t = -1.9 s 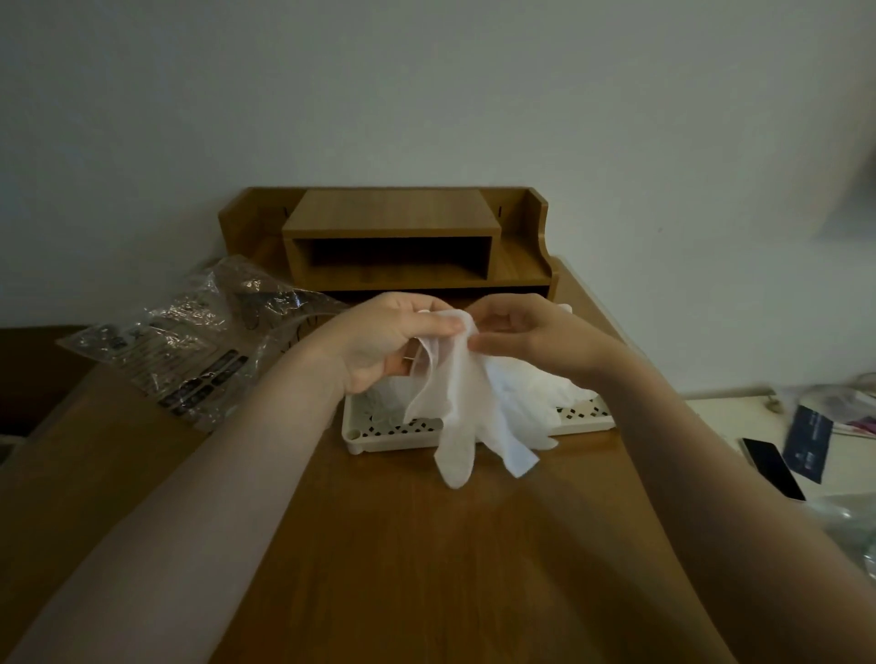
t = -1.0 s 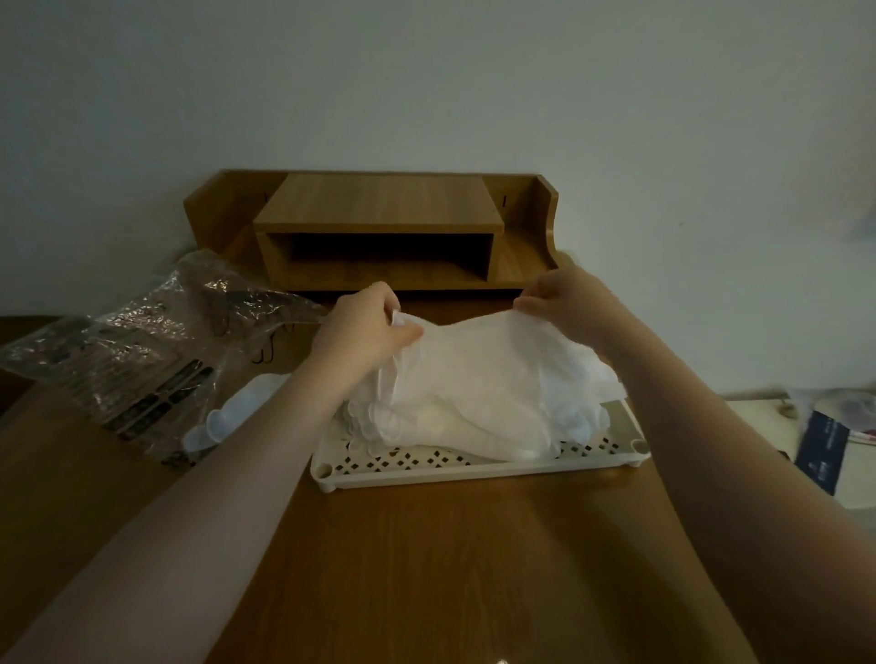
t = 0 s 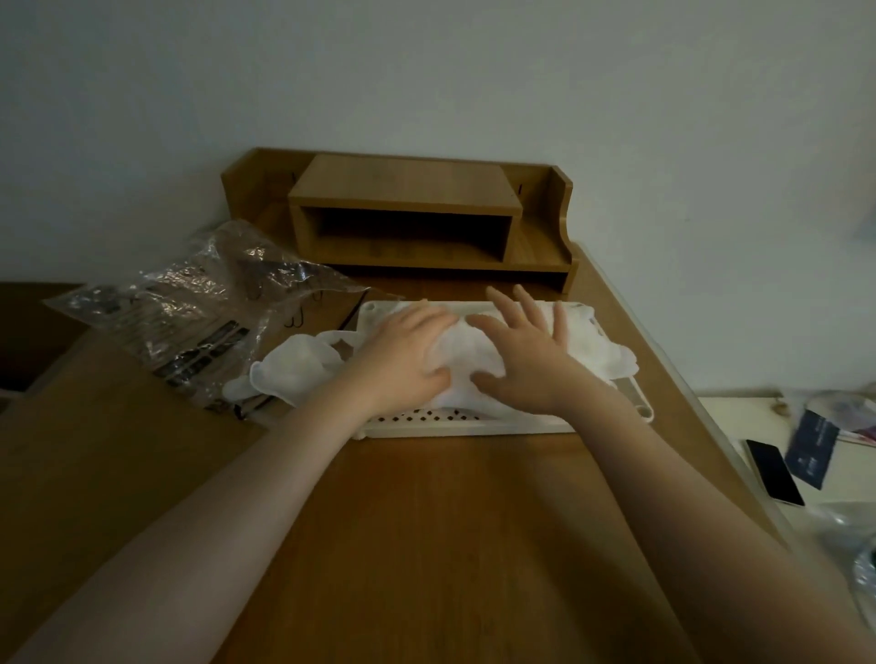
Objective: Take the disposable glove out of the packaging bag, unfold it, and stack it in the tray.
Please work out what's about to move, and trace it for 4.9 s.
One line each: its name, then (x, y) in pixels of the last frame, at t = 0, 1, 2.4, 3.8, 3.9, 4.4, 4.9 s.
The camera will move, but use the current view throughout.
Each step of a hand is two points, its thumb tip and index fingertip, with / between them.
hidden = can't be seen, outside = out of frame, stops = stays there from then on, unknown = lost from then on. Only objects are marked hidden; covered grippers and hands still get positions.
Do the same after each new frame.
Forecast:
white disposable glove: (292, 370) (366, 302) (437, 336) (525, 354) (536, 367) (522, 395) (538, 356)
left hand: (451, 359)/(459, 302) (368, 274)/(359, 233) (347, 305)/(373, 289) (524, 285)/(542, 268) (515, 270)/(540, 268) (525, 256)/(509, 312) (445, 307)/(464, 294)
right hand: (464, 368)/(460, 307) (415, 251)/(392, 260) (494, 275)/(483, 307) (496, 318)/(501, 252) (523, 291)/(504, 251) (503, 332)/(483, 337) (565, 316)/(556, 333)

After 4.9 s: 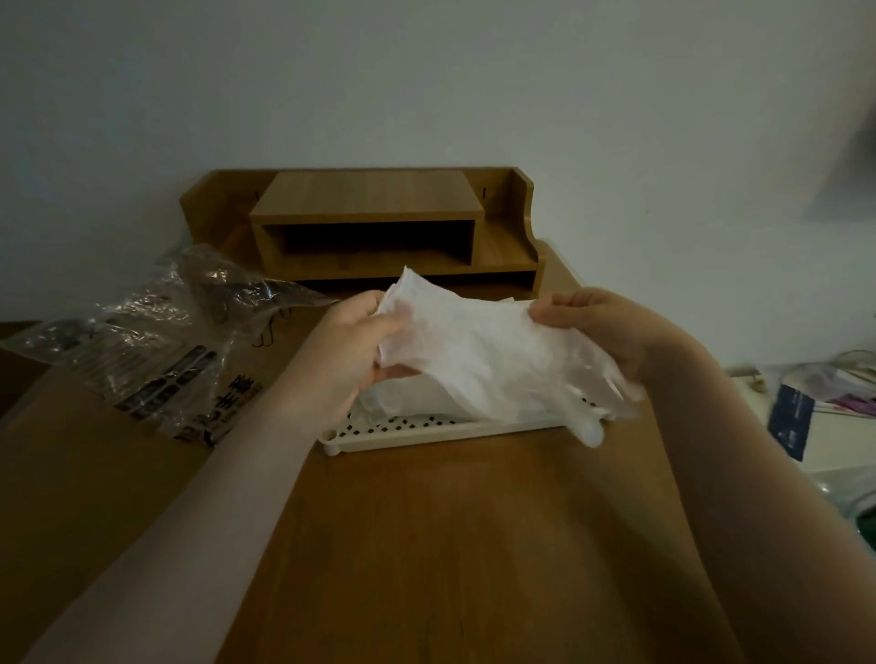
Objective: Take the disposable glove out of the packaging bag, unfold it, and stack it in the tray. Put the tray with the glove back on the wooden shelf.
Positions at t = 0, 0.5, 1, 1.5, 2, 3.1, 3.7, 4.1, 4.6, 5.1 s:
white disposable glove: (500, 356) (476, 357) (490, 350) (459, 357) (493, 346) hidden hidden hidden hidden hidden
white perforated plastic tray: (465, 387) (465, 387) (465, 387) (465, 387) (466, 376) (420, 244) (370, 191) (367, 177) (366, 188) (366, 188)
clear plastic packaging bag: (171, 342) (171, 342) (171, 342) (171, 342) (171, 342) (171, 342) (171, 342) (171, 342) (110, 352) (228, 353)
left hand: (406, 315)/(424, 300) (408, 340)/(411, 302) (436, 355)/(426, 309) (429, 395)/(384, 327) (350, 377)/(341, 352) (284, 252)/(276, 229) (247, 204)/(250, 203) (258, 187)/(256, 190) (287, 311)/(238, 293) (325, 352)/(318, 332)
right hand: (526, 314)/(519, 332) (488, 294)/(489, 296) (423, 375)/(430, 322) (483, 395)/(497, 313) (381, 349)/(378, 327) (583, 251)/(567, 256) (475, 217)/(491, 200) (475, 199)/(484, 189) (441, 256)/(440, 249) (321, 331)/(373, 327)

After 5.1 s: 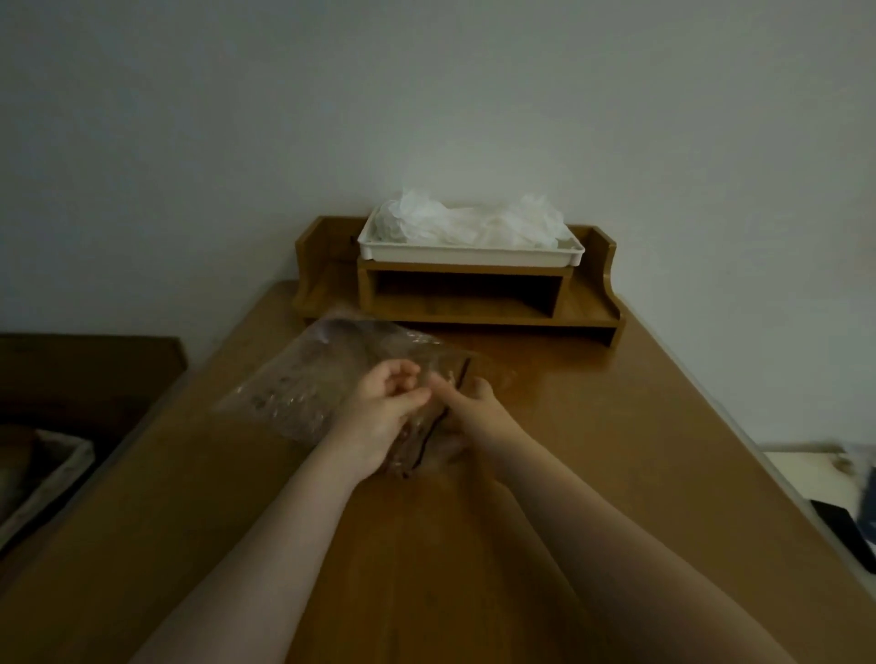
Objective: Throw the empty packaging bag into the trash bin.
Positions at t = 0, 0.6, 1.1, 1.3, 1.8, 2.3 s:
clear plastic packaging bag: (353, 390) (589, 395) outside outside outside (710, 654)
left hand: (425, 394)/(421, 375) (551, 396)/(479, 325) (709, 451)/(713, 447) (790, 480)/(796, 495) outside (800, 578)/(789, 570)
right hand: (427, 375)/(463, 373) (612, 428)/(605, 416) (856, 508)/outside outside outside (705, 662)/(704, 650)

